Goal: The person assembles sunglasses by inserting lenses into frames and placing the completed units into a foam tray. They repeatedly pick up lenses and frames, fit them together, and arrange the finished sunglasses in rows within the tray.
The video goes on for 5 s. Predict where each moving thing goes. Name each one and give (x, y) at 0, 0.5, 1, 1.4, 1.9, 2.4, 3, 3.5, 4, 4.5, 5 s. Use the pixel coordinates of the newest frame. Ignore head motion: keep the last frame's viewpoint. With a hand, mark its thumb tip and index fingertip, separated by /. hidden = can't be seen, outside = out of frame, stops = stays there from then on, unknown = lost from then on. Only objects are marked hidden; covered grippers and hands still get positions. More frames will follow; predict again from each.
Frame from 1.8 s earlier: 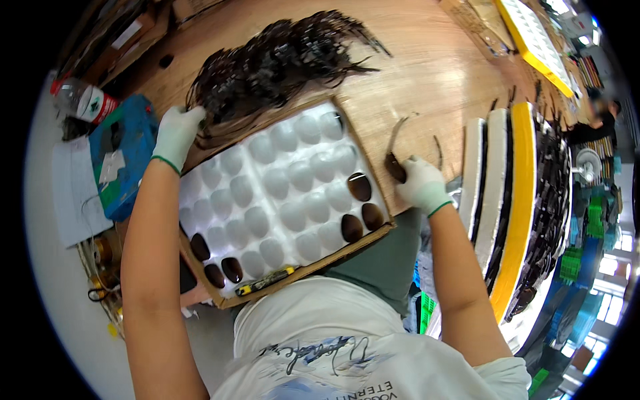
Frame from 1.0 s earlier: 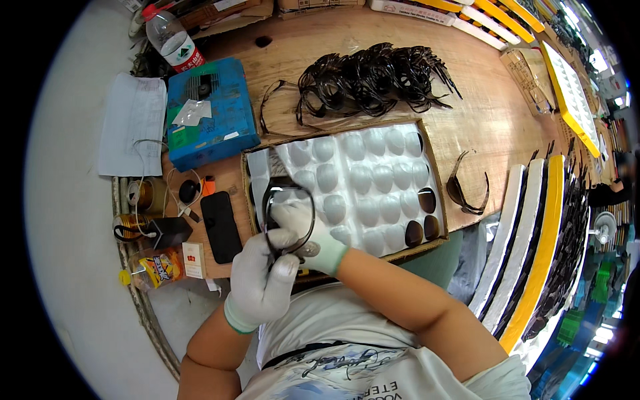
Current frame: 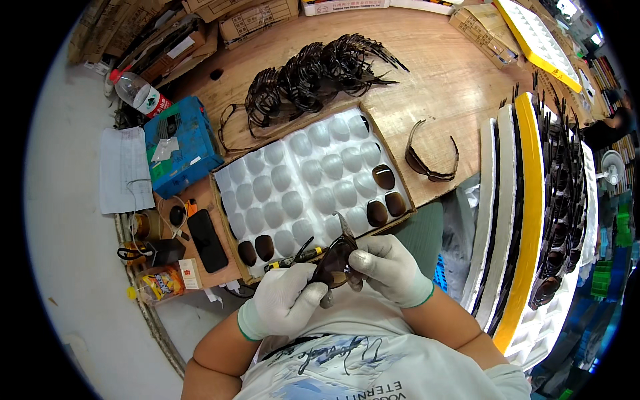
dark sunglasses frame: (335, 264) (336, 255) (363, 256) (433, 210) (392, 225) (351, 245) (354, 250) (363, 242) (372, 228) (418, 162) (418, 159)
brown tinted lens: (336, 262) (339, 251) (360, 258) (430, 224) hidden hidden hidden hidden hidden hidden hidden
brown tinted lens: (384, 177) (384, 177) (384, 177) (385, 177) (382, 225) (355, 251) (356, 252) (365, 244) (375, 230) hidden hidden
left hand: (321, 287)/(321, 284) (327, 272)/(329, 265) (352, 276)/(352, 256) (385, 184)/(373, 166) (378, 221)/(374, 209) (334, 251)/(343, 244) (342, 247)/(342, 244) (361, 262)/(357, 248) (363, 238)/(363, 219) (331, 213)/(339, 207) (320, 230)/(329, 220)
right hand: (352, 253)/(341, 272) (350, 264)/(351, 266) (366, 264)/(381, 221) (441, 236)/(435, 210) (408, 247)/(407, 221) (368, 269)/(349, 262) (364, 272)/(360, 264) (367, 269)/(373, 263) (378, 244)/(369, 219) (423, 177)/(424, 170) (416, 176)/(420, 169)

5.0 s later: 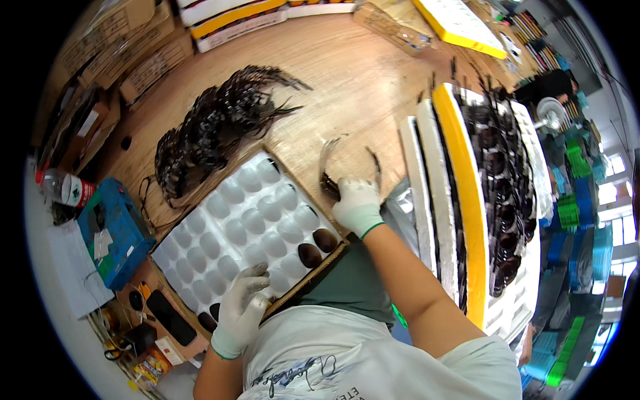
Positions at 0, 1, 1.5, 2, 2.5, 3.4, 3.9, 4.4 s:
dark brown sunglasses: (336, 184) (516, 258) hidden hidden hidden hidden hidden hidden
dark sunglasses frame: (338, 182) (512, 256) hidden hidden hidden hidden hidden hidden
dark sunglasses frame: (146, 199) (146, 199) (146, 199) (140, 216) (135, 232) (255, 339) (256, 333) (287, 316)
brown tinted lens: (216, 311) (216, 311) (216, 311) (216, 311) (229, 319) (262, 335) (255, 332) (282, 318)
left hand: (258, 296)/(265, 281) (367, 312)/(365, 303) (353, 304)/(349, 287) (157, 188)/(151, 186) (129, 228)/(121, 216) (260, 365)/(264, 354) (253, 357)/(258, 348) (293, 333)/(283, 313)
right hand: (340, 200)/(343, 191) (511, 268)/(518, 252) (522, 264)/(525, 247) (356, 295)/(341, 277) (216, 315)/(215, 307) (268, 336)/(262, 335) (266, 337)/(272, 345) (304, 319)/(304, 284)

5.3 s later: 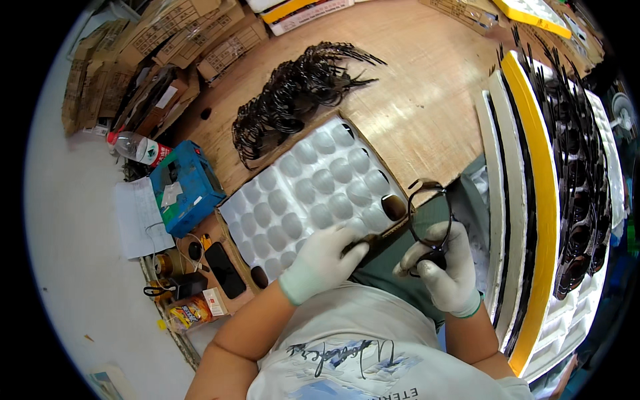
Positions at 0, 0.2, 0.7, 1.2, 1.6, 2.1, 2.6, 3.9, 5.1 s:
dark sunglasses frame: (430, 228) (339, 259) (287, 286) (292, 291) (299, 288) (312, 296) (409, 152) stops
dark sunglasses frame: hidden hidden hidden hidden hidden hidden (250, 143) (297, 286) (291, 299)
brown tinted lens: (364, 241) (337, 257) (309, 278) (311, 284) (315, 285) (322, 296) hidden hidden hidden
brown tinted lens: (259, 277) (259, 277) (259, 277) (259, 277) (259, 277) (259, 277) (259, 277) (304, 292) (297, 296)
left hand: (362, 248)/(363, 237) (329, 270)/(331, 258) (284, 280)/(296, 277) (292, 288)/(305, 285) (302, 288)/(308, 280) (310, 318)/(318, 296) (244, 135)/(244, 140) (294, 303)/(305, 295) (287, 321)/(289, 308)
right hand: (422, 270)/(419, 230) (355, 286)/(350, 258) (320, 295)/(315, 296) (322, 308)/(323, 303) (325, 304)/(323, 294) (336, 327)/(319, 305) (424, 167)/(420, 152) (313, 298)/(307, 277) (302, 320)/(309, 309)

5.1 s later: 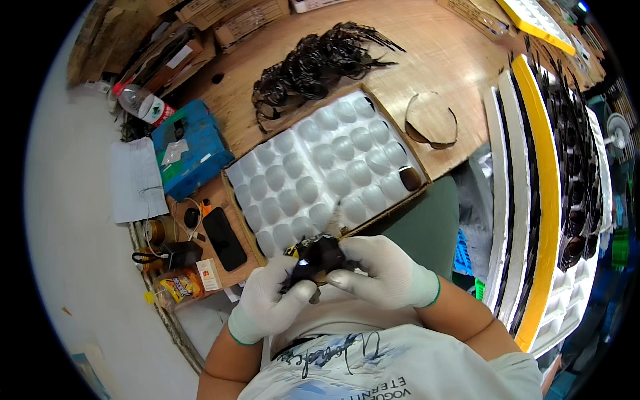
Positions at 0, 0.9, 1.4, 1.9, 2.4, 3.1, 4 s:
dark sunglasses frame: (317, 258) (461, 186) (403, 207) (351, 242) (352, 249) (353, 248) (358, 260)
brown tinted lens: (322, 256) (464, 204) hidden hidden hidden hidden hidden
brown tinted lens: (410, 178) (402, 184) (394, 217) (354, 248) (354, 251) (355, 250) (364, 271)
left hand: (312, 283)/(311, 271) (404, 189)/(401, 171) (396, 230)/(392, 225) (337, 250)/(349, 251) (336, 254)/(354, 253) (341, 244)/(350, 247) (357, 284)/(358, 258)
right hand: (333, 279)/(337, 269) (470, 226)/(472, 201) (404, 246)/(404, 210) (374, 266)/(358, 262) (374, 272)/(366, 272) (368, 276)/(364, 266) (371, 282)/(354, 258)

